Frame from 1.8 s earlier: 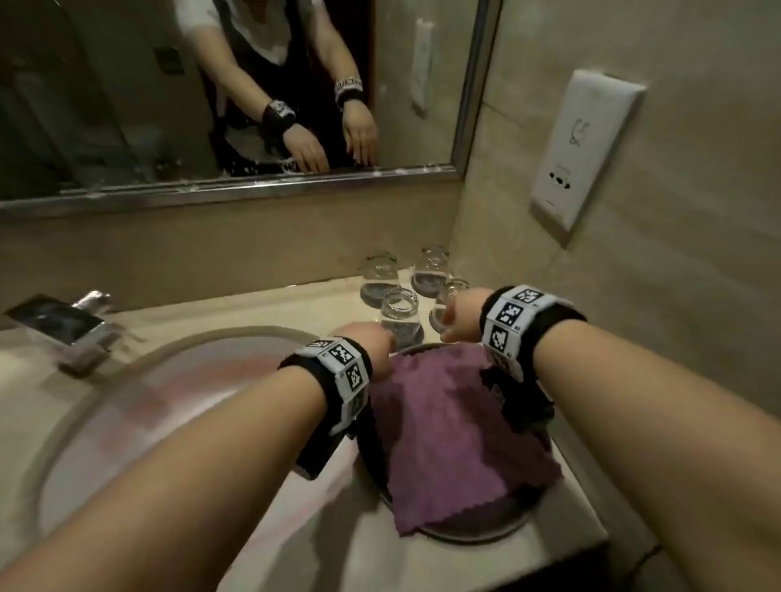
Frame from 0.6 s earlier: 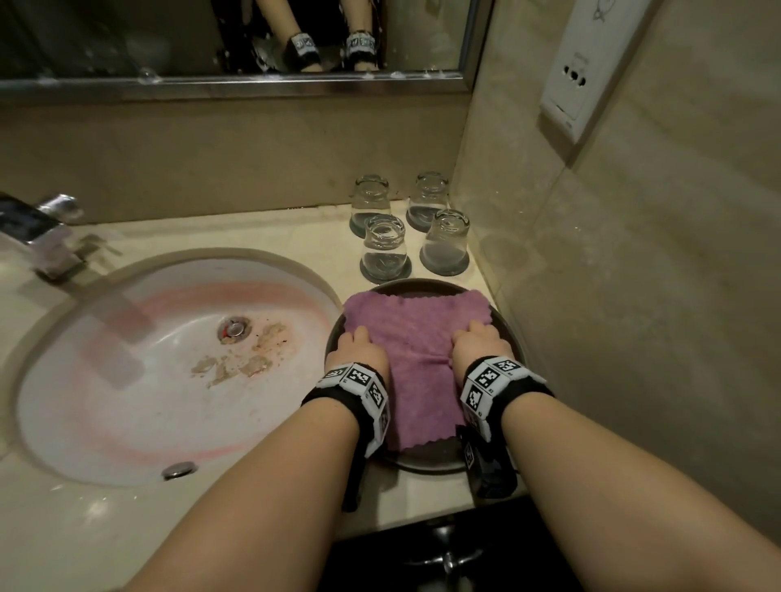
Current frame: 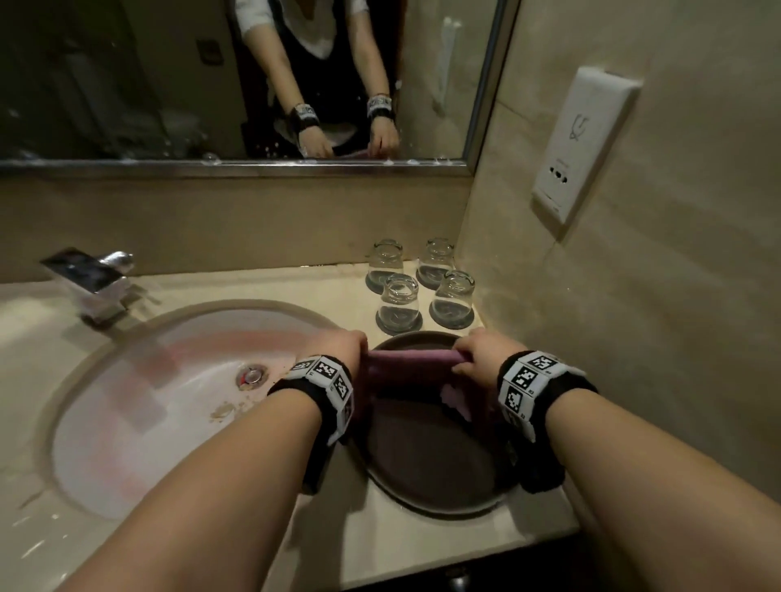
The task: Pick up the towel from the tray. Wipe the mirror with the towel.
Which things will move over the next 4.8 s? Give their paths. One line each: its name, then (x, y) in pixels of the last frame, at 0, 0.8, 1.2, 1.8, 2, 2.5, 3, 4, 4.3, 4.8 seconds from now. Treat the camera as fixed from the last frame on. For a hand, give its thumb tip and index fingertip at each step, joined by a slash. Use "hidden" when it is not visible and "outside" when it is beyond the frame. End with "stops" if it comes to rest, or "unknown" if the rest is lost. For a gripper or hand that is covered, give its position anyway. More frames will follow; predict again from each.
pink-purple towel: (415, 371) (391, 33) outside outside outside outside outside outside outside outside
left hand: (354, 355)/(360, 351) outside outside outside outside outside outside outside outside outside
right hand: (451, 366)/(452, 355) (475, 4)/(475, 7) outside outside outside outside outside outside outside outside

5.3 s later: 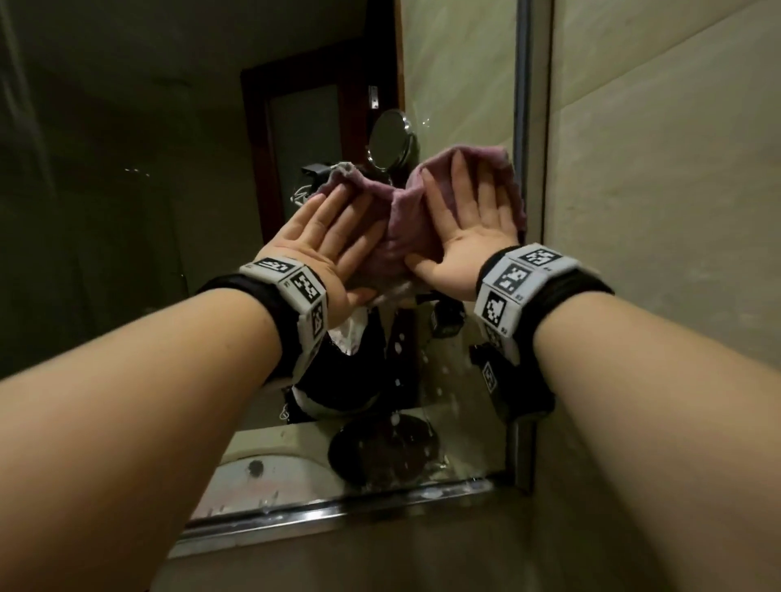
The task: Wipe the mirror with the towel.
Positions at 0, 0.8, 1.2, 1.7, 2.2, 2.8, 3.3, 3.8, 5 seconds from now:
pink-purple towel: (409, 223) (377, 305) (387, 311) (423, 337) (446, 362) (445, 414) (449, 481) (406, 502) (367, 408)
left hand: (380, 280)/(379, 203) (354, 341)/(346, 276) (367, 348)/(351, 278) (407, 380)/(395, 310) (430, 407)/(428, 343) (417, 462)/(423, 404) (432, 550)/(435, 487) (382, 574)/(393, 504) (342, 448)/(352, 391)
right hand: (406, 259)/(424, 169) (363, 348)/(402, 277) (380, 350)/(406, 282) (426, 369)/(457, 309) (435, 387)/(464, 327) (427, 448)/(458, 381) (444, 520)/(470, 458) (406, 537)/(421, 476) (352, 452)/(374, 384)

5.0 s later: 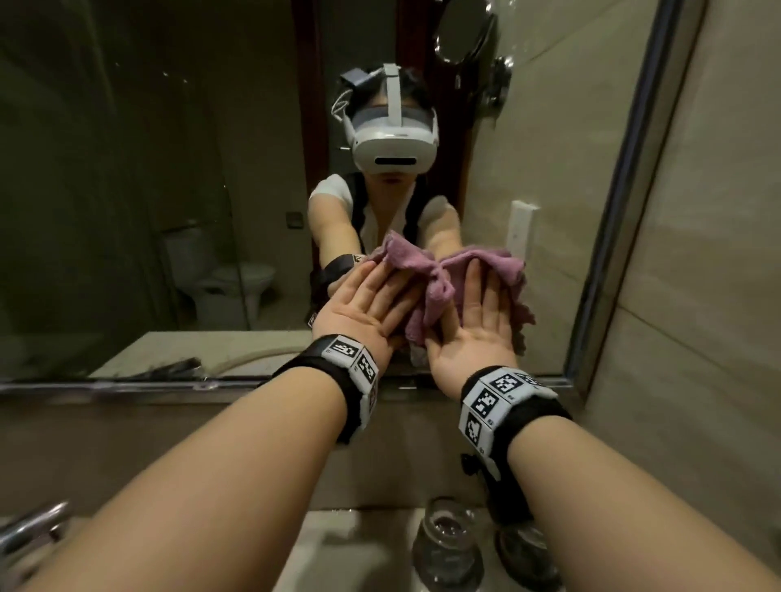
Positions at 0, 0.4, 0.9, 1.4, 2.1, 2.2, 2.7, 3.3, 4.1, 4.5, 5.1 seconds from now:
pink-purple towel: (439, 288) (397, 344) (356, 364) (280, 286) (252, 332) (246, 338) (224, 376) (190, 376) (114, 378) (61, 332) (37, 356)
left hand: (410, 326)/(423, 273) (363, 418)/(374, 354) (312, 427)/(328, 372) (247, 365)/(253, 310) (215, 415)/(224, 353) (210, 425)/(218, 362) (191, 434)/(200, 374) (143, 424)/(174, 374) (59, 432)/(101, 385) outside/(23, 348) outside
right hand: (425, 324)/(449, 265) (382, 382)/(412, 322) (336, 393)/(369, 343) (265, 318)/(272, 260) (243, 382)/(246, 326) (240, 392)/(245, 339) (219, 428)/(221, 369) (180, 444)/(187, 373) (100, 437)/(103, 388) (68, 368)/(101, 343) (44, 420)/(94, 401)

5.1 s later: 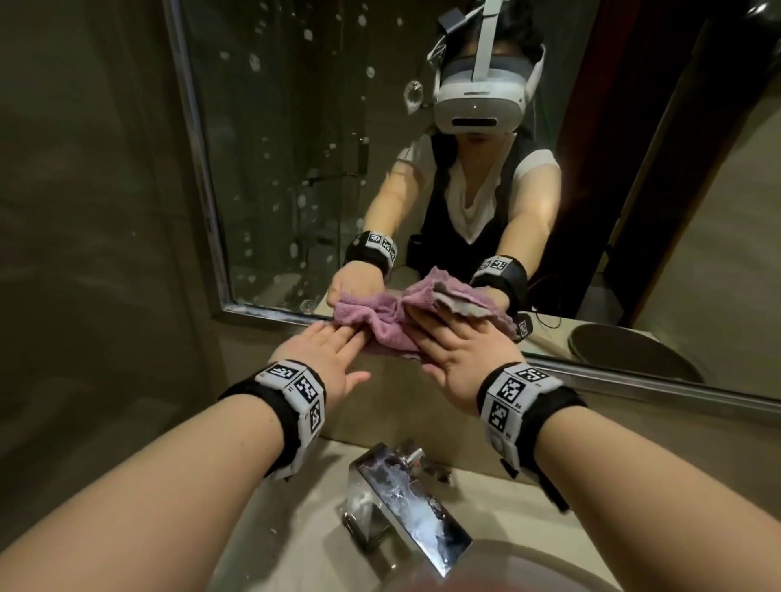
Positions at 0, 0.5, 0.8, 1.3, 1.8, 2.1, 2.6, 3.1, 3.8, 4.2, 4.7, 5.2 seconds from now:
pink-purple towel: (410, 312) (398, 317) (390, 320) (301, 310) (280, 275) (266, 199) (296, 196) (346, 182) (398, 44) (369, 1) (283, 76) (274, 46)
left hand: (372, 363)/(368, 320) (354, 369)/(361, 320) (339, 368)/(355, 322) (247, 351)/(275, 304) (257, 318)/(251, 268) (253, 257)/(245, 228) (292, 238)/(269, 178) (337, 234)/(327, 159) (392, 111)/(382, 15) (358, 64)/outside (292, 146)/(266, 74) (284, 120)/(251, 56)
right hand: (433, 376)/(436, 360) (399, 376)/(392, 323) (385, 378)/(380, 324) (297, 365)/(284, 317) (293, 335)/(289, 314) (247, 239)/(228, 195) (306, 254)/(316, 235) (360, 254)/(374, 237) (382, 113)/(404, 19) (361, 63)/outside (277, 140)/(273, 5) (283, 119)/(284, 38)

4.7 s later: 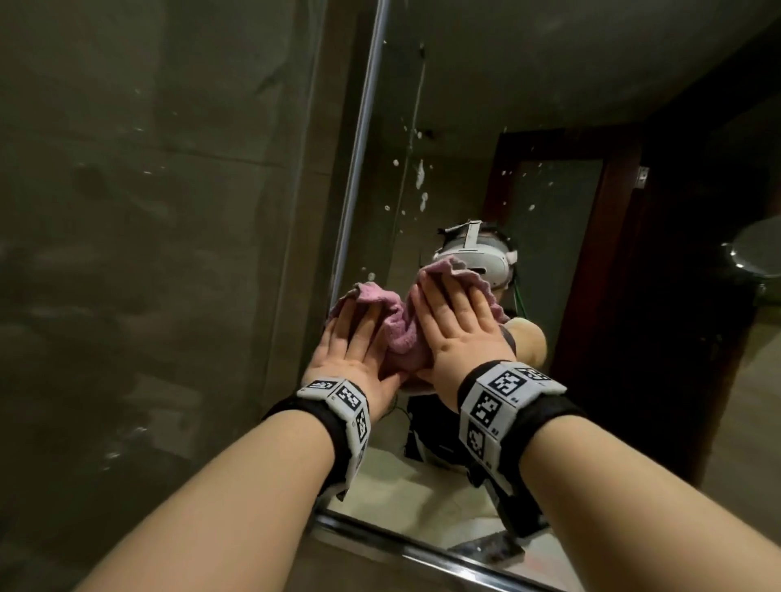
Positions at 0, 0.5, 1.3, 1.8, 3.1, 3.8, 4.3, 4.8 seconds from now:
pink-purple towel: (409, 320) (402, 295) (480, 141) (481, 206) (398, 256) (422, 89) (411, 141) (475, 124)
left hand: (404, 371)/(387, 310) (402, 351)/(378, 296) (465, 200)/(443, 135) (475, 273)/(465, 190) (407, 324)/(385, 242) (437, 166)/(407, 73) (420, 222)/(392, 129) (464, 196)/(453, 99)
right hand: (397, 370)/(419, 282) (405, 354)/(407, 288) (477, 184)/(503, 95) (470, 249)/(495, 165) (390, 307)/(394, 221) (409, 130)/(417, 52) (385, 206)/(409, 110) (458, 167)/(478, 86)

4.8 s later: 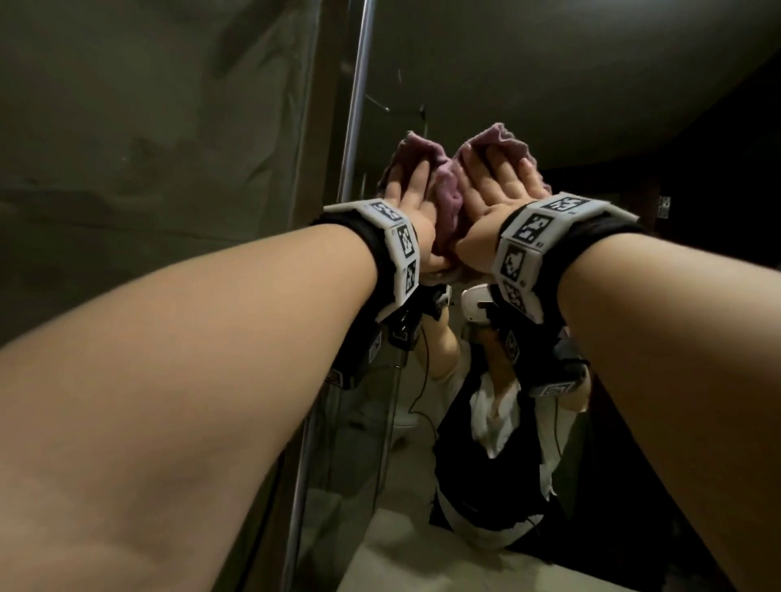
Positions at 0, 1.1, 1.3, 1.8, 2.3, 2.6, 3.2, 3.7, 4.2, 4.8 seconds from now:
pink-purple towel: (451, 195) (376, 312) (391, 305) (378, 360) (362, 474) (363, 530) (363, 560) outside (389, 588) (374, 483)
left hand: (447, 264)/(430, 173) (381, 389)/(363, 296) (400, 376)/(375, 286) (391, 423)/(366, 338) (364, 523)/(352, 448) (338, 582)/(344, 528) outside/(336, 514) outside/(368, 573) (381, 546)/(397, 489) (339, 455)/(339, 442)
right hand: (438, 237)/(452, 160) (359, 377)/(374, 283) (384, 355)/(390, 270) (371, 404)/(381, 332) (353, 517)/(355, 444) outside/(372, 525) outside/(378, 544) outside/(402, 585) outside/(376, 556) (411, 447)/(420, 435)

